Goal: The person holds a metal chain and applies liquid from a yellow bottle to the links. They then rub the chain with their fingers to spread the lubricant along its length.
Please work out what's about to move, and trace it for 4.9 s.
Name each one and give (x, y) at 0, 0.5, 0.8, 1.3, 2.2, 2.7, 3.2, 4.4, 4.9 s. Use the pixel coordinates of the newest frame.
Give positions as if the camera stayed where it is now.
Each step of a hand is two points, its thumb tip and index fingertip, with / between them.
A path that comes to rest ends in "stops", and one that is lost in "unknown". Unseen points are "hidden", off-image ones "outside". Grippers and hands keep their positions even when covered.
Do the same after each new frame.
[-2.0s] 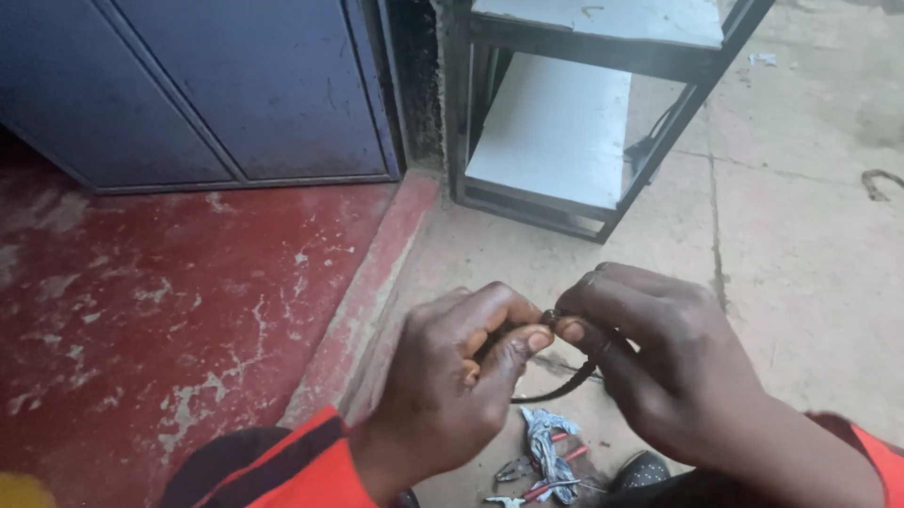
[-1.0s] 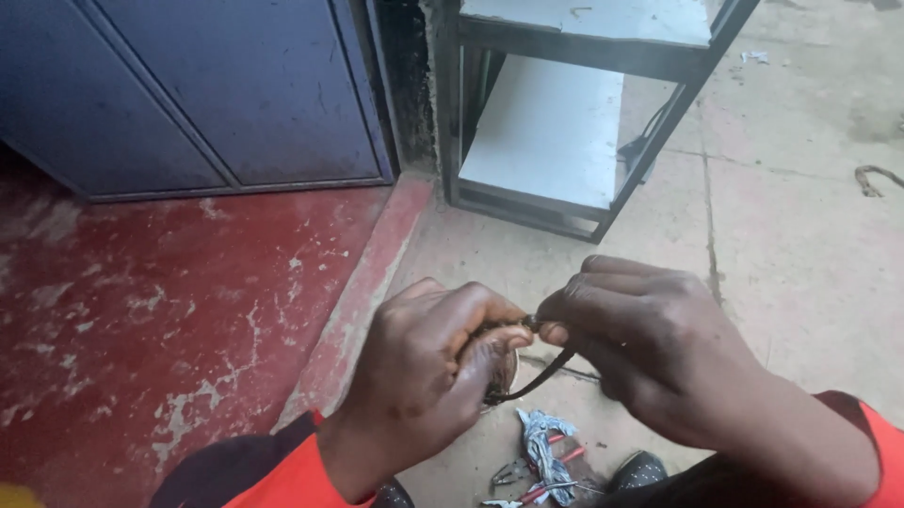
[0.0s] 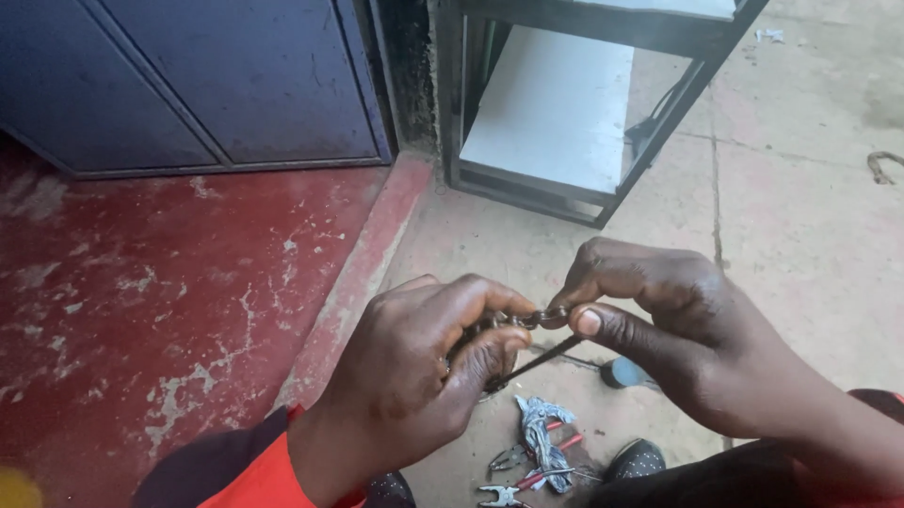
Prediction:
left hand: (519, 333)/(523, 319) (515, 322)/(518, 316) (520, 323)/(527, 322) (528, 336)/(534, 333) (528, 329)/(525, 329) (525, 332)/(522, 331) (533, 339)/(526, 338) (530, 335)/(534, 326) (525, 335)/(527, 317)
right hand: (568, 314)/(549, 342) (569, 331)/(555, 333) (553, 332)/(542, 330) (555, 333)/(580, 334) (529, 354)/(525, 366) (550, 325)/(538, 326) (555, 341)/(536, 332) (567, 322)/(558, 322) (552, 335)/(555, 312)

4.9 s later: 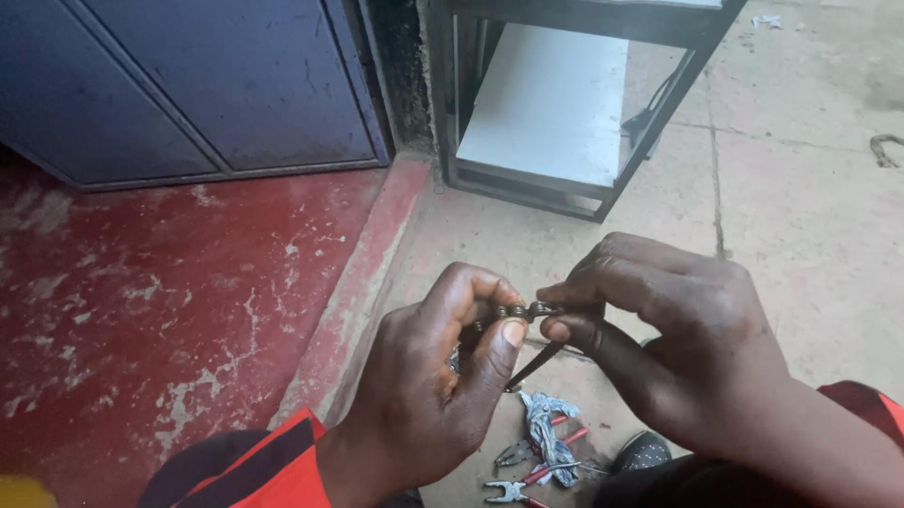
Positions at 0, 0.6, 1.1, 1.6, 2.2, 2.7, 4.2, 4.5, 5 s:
left hand: (513, 328)/(515, 310) (523, 333)/(524, 321) (508, 317)/(509, 305) (517, 320)/(519, 315) (525, 335)/(526, 327) (519, 327)/(517, 320) (515, 329)/(520, 324) (493, 301)/(495, 300) (494, 306)/(496, 303)
right hand: (539, 326)/(542, 304) (532, 353)/(528, 340) (539, 328)/(522, 342) (543, 319)/(547, 334) (534, 341)/(552, 351) (532, 348)/(533, 349) (522, 357)/(542, 329) (529, 326)/(532, 337) (528, 327)/(534, 338)

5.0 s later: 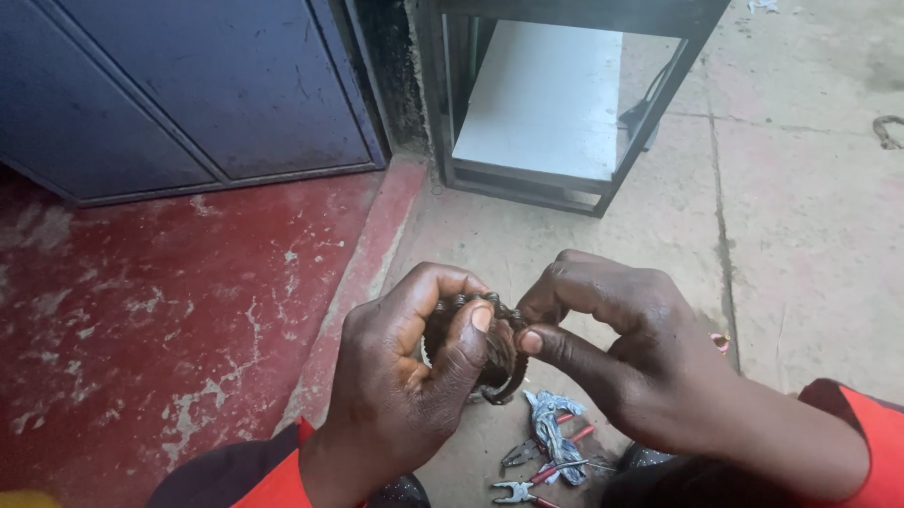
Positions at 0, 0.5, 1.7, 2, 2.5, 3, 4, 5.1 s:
left hand: (482, 312)/(485, 308) (498, 321)/(506, 314) (493, 315)/(497, 314) (500, 321)/(504, 320) (509, 329)/(507, 316) (517, 332)/(509, 319) (499, 315)/(500, 315) (511, 324)/(511, 316)
right hand: (517, 333)/(524, 343) (528, 320)/(537, 328) (515, 336)/(524, 341) (527, 324)/(533, 323) (528, 326)/(538, 326) (529, 324)/(533, 323) (528, 315)/(530, 316) (527, 326)/(546, 318)

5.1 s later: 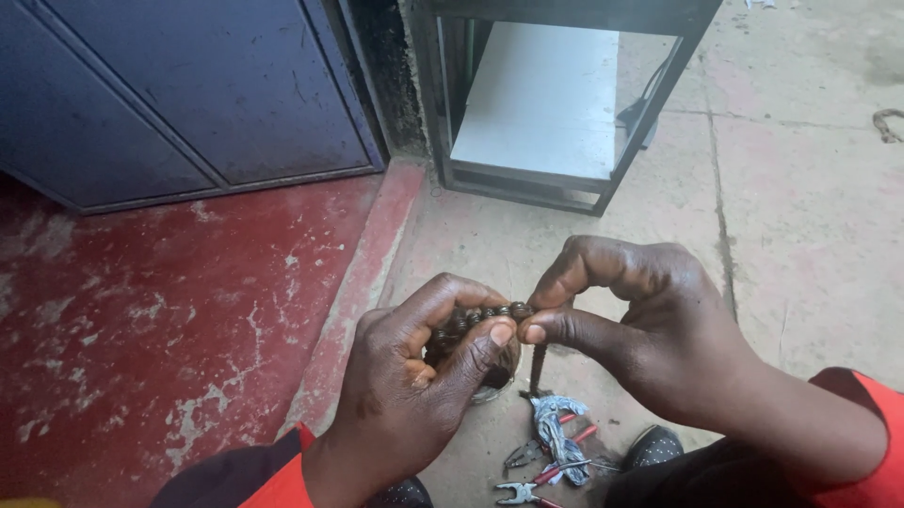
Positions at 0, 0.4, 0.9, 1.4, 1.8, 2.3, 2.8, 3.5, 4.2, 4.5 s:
dark metal chain: (501, 312) (501, 311) (498, 310) (496, 312) (483, 319) (484, 305) (491, 308) (487, 320) (487, 308) (487, 311)
left hand: (506, 328)/(506, 319) (503, 325)/(506, 321) (503, 317)/(505, 319) (505, 324)/(511, 318) (506, 328)/(506, 330) (494, 317)/(491, 319) (496, 320)/(497, 323) (506, 332)/(506, 322) (483, 322)/(481, 314) (488, 321)/(485, 323)
right hand: (523, 328)/(542, 320) (530, 326)/(530, 319) (524, 323)/(533, 329) (522, 321)/(523, 316) (515, 330)/(525, 325) (507, 343)/(508, 337) (519, 331)/(521, 324) (513, 340)/(518, 333) (514, 337)/(518, 334) (519, 333)/(523, 322)

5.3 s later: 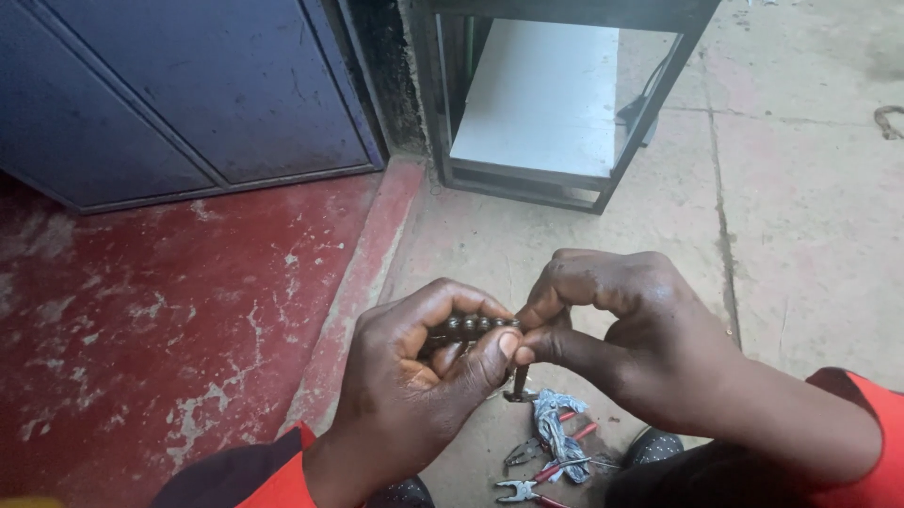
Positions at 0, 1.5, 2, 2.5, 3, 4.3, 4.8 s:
dark metal chain: (483, 323) (478, 312) (478, 323) (477, 309) (476, 316) (452, 304) (481, 312)
left hand: (510, 339)/(503, 331) (501, 323)/(498, 316) (524, 340)/(509, 324) (489, 320)/(494, 312) (500, 325)/(506, 322) (485, 307)/(483, 312) (509, 329)/(506, 316)
right hand: (511, 350)/(518, 339) (513, 340)/(520, 336) (511, 343)/(524, 344) (507, 337)/(509, 338) (520, 332)/(520, 322) (503, 337)/(508, 342) (516, 325)/(525, 338)

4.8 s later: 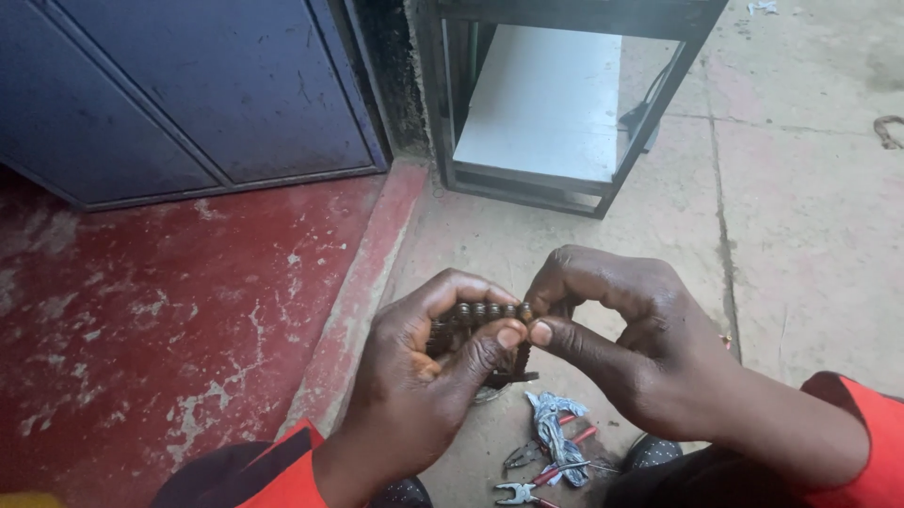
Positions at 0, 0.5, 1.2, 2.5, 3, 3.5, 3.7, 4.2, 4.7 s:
left hand: (517, 328)/(514, 315) (523, 336)/(507, 338) (497, 317)/(497, 315) (503, 328)/(502, 321) (516, 332)/(508, 332) (513, 335)/(508, 334) (513, 332)/(510, 320) (504, 322)/(511, 321) (504, 326)/(516, 329)
right hand: (524, 324)/(533, 337) (520, 334)/(529, 339) (501, 358)/(509, 354) (532, 307)/(544, 323) (521, 330)/(531, 333) (526, 321)/(520, 325) (526, 321)/(521, 317) (519, 335)/(518, 339) (538, 321)/(539, 333)

